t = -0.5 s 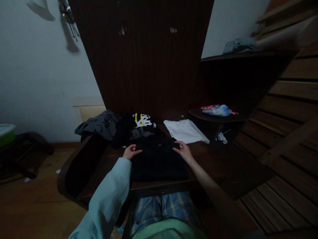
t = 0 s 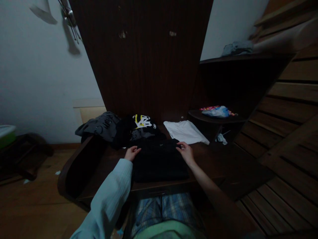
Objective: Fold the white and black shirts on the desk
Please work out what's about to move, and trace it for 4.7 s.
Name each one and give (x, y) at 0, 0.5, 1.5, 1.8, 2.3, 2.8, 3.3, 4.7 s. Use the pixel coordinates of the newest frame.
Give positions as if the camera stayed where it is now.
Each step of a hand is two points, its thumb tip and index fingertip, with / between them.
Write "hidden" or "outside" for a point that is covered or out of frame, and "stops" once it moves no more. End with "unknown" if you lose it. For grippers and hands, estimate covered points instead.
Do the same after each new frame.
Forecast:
right hand: (176, 147)/(177, 145) (176, 149)/(179, 146) (176, 148)/(178, 142) (182, 150)/(184, 149) (185, 174)/(184, 165) (186, 173)/(184, 165) (184, 177)/(182, 166) (180, 169)/(183, 171)

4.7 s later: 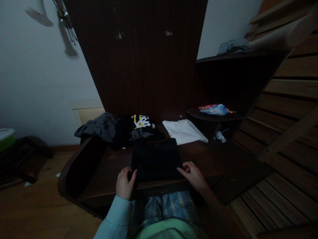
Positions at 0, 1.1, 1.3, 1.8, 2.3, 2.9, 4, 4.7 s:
folded plain black shirt: (157, 160) (156, 158) (157, 159) (184, 128) (184, 126) (186, 129) (183, 129) (183, 129)
black shirt with yellow and white print: (136, 127) (136, 127) (136, 127) (136, 127) (136, 127) (136, 127) (135, 126) (156, 154)
left hand: (136, 171)/(133, 173) (140, 156)/(135, 145) (142, 157)/(141, 148) (170, 132)/(170, 123) (176, 131)/(172, 123) (166, 137)/(169, 134) (120, 133)/(121, 132) (145, 141)/(145, 144)
right hand: (178, 168)/(182, 170) (169, 153)/(170, 148) (169, 153)/(173, 139) (195, 122)/(192, 115) (197, 122)/(193, 114) (170, 135)/(170, 130) (176, 131)/(172, 134) (163, 138)/(161, 139)

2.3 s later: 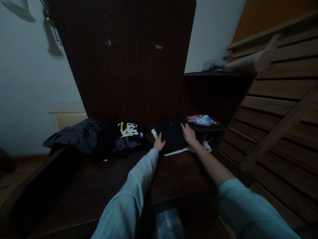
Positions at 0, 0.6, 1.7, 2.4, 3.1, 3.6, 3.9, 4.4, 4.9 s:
black shirt with yellow and white print: (122, 134) (122, 134) (121, 135) (143, 167) (146, 185) (145, 186) stops
left hand: (165, 141)/(161, 132) (155, 147)/(158, 144) (102, 143)/(103, 142) (130, 153)/(131, 156) (137, 160)/(138, 155) (137, 158)/(136, 157) (136, 157)/(132, 156) (138, 163)/(133, 159) (137, 157)/(137, 152)
right hand: (185, 132)/(181, 124) (158, 145)/(159, 139) (165, 141)/(161, 144) (151, 149)/(149, 150) (148, 150)/(146, 153) (147, 157)/(146, 154) (150, 146)/(145, 150) (148, 152)/(152, 151) (149, 156)/(148, 150)

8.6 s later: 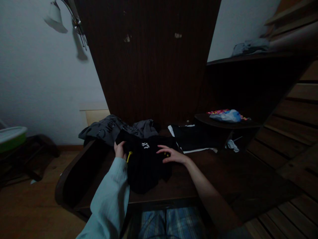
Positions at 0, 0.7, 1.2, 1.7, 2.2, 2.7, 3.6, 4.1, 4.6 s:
black shirt with yellow and white print: (148, 158) (149, 150) (148, 154) (151, 148) (152, 149) (152, 150) (153, 150) (154, 154) (156, 172)
left hand: (126, 140)/(124, 137) (122, 137)/(121, 137) (123, 139)/(121, 137) (122, 136)/(125, 136) (124, 139)/(125, 137) (131, 142)/(126, 138) (120, 137)/(119, 138) (137, 144)/(136, 144) (149, 158)/(147, 158)
right hand: (162, 163)/(157, 154) (177, 142)/(178, 143) (155, 165)/(154, 159) (178, 138)/(177, 139) (183, 135)/(180, 135) (173, 140)/(175, 135) (188, 139)/(185, 139) (170, 147)/(168, 147) (167, 153)/(167, 153)

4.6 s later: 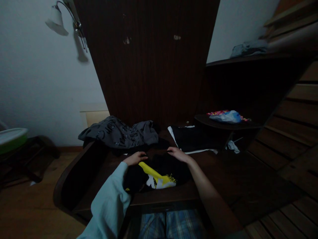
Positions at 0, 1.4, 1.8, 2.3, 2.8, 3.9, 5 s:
black shirt with yellow and white print: (156, 173) (154, 165) (154, 169) (159, 202) (162, 191) (169, 178) (171, 182)
left hand: (148, 159)/(146, 159) (129, 138)/(132, 139) (141, 152)/(138, 145) (138, 163)/(143, 158) (129, 148)/(133, 145) (139, 148)/(137, 141) (135, 156)/(130, 158)
right hand: (167, 154)/(167, 155) (187, 135)/(182, 137) (174, 142)/(177, 139) (189, 158)/(185, 158) (193, 143)/(191, 142) (181, 133)/(182, 129) (161, 153)/(161, 146)

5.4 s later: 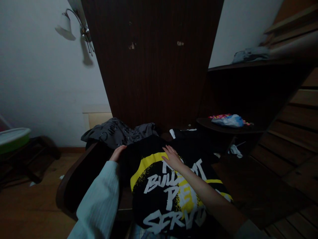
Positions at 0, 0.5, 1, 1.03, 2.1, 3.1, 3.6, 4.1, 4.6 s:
left hand: (128, 145)/(127, 149) (129, 152)/(123, 156) unknown
right hand: (163, 156)/(163, 148) (161, 159)/(156, 153) (162, 159)/(157, 154) (162, 159)/(157, 153) (178, 141)/(176, 137) (155, 152)/(153, 155) (156, 154)/(156, 151) (154, 149)/(154, 151) (146, 149)/(147, 146)

